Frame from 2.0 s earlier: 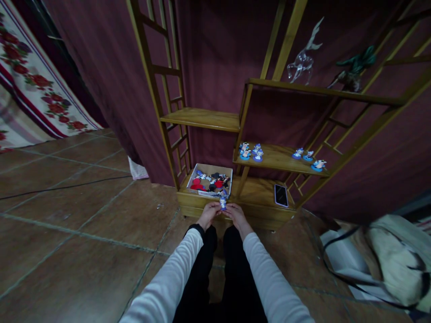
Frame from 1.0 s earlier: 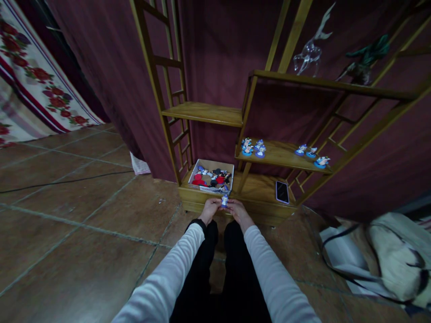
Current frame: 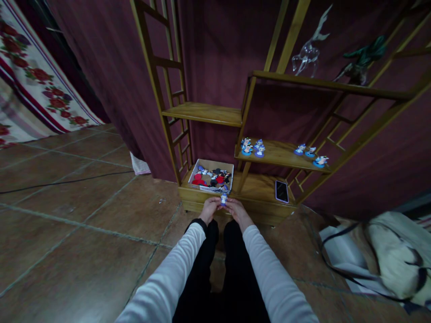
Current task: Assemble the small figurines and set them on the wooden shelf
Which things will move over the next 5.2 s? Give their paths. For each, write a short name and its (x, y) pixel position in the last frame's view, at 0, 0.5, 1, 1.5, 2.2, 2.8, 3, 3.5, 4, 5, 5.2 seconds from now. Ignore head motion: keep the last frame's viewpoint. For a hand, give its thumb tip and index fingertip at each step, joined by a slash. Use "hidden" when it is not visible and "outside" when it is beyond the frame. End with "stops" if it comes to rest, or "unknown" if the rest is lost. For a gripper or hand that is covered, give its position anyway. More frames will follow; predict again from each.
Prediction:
left hand: (223, 201)/(221, 201) (222, 201)/(219, 200) (222, 199)/(219, 199) (224, 203)/(222, 199) (225, 208)/(226, 200) (223, 208)/(226, 200) (222, 207)/(225, 199) (222, 206)/(224, 198) (226, 202)/(225, 198) (219, 194)/(222, 199) (218, 194)/(222, 199)

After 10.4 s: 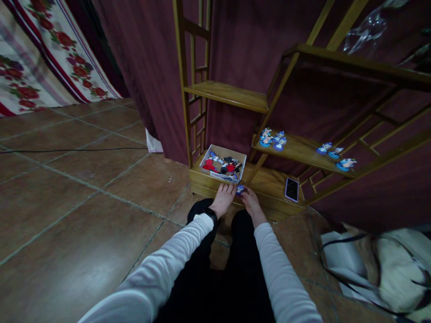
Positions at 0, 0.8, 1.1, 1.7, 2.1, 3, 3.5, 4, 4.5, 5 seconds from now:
left hand: (231, 196)/(238, 187) (237, 192)/(237, 188) (237, 188)/(237, 190) (235, 185)/(235, 191) (235, 185)/(236, 189) (239, 193)/(236, 188) (237, 195)/(235, 189) (237, 193)/(235, 188) (238, 192)/(237, 188) (241, 196)/(239, 191)

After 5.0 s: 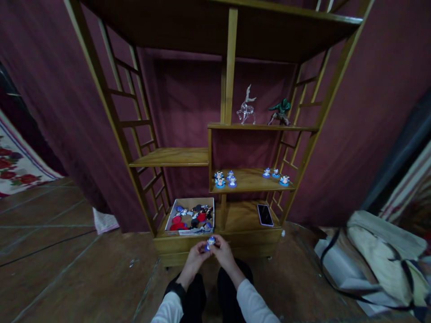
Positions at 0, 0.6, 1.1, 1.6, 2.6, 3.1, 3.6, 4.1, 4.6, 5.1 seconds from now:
purple and white duck figurine on purple base: (210, 243) (220, 237) (262, 183) (271, 177) (271, 179) stops
left hand: (214, 251)/(211, 245) (210, 241)/(209, 234) unknown
right hand: (210, 246)/(210, 237) (220, 238)/(219, 231) (264, 182)/(261, 177) (272, 179)/(268, 173) (272, 178)/(268, 175) (280, 168)/(276, 168) (275, 185)/(276, 183) (264, 206)/(263, 205) (218, 221)/(217, 221) (188, 208)/(186, 208)

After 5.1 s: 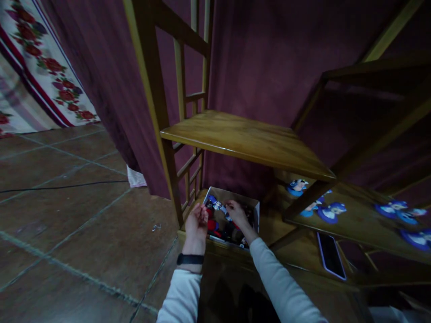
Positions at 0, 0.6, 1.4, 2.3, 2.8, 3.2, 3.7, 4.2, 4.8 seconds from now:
small white figurine with purple hat: (215, 203) (215, 202) (234, 215) (204, 205) (205, 204) (215, 208) (231, 213) (240, 214) (243, 214)
round purple figurine base: hidden hidden hidden hidden hidden (228, 215) (233, 224) (237, 220) (237, 219)
left hand: (203, 209)/(199, 205) (195, 208)/(192, 204) (230, 211)/(230, 210) (200, 204)/(201, 203) (201, 203)/(202, 202) (210, 206)/(211, 207) (229, 209)/(227, 211) (237, 212)/(233, 211) (236, 216)/(231, 218)
right hand: (227, 207)/(223, 204) (214, 203)/(216, 199) (240, 213)/(238, 211) (219, 229)/(216, 223) (222, 226)/(218, 219) (234, 218)/(228, 216) (239, 222)/(237, 218) (240, 218)/(239, 212) (239, 217)/(238, 213)

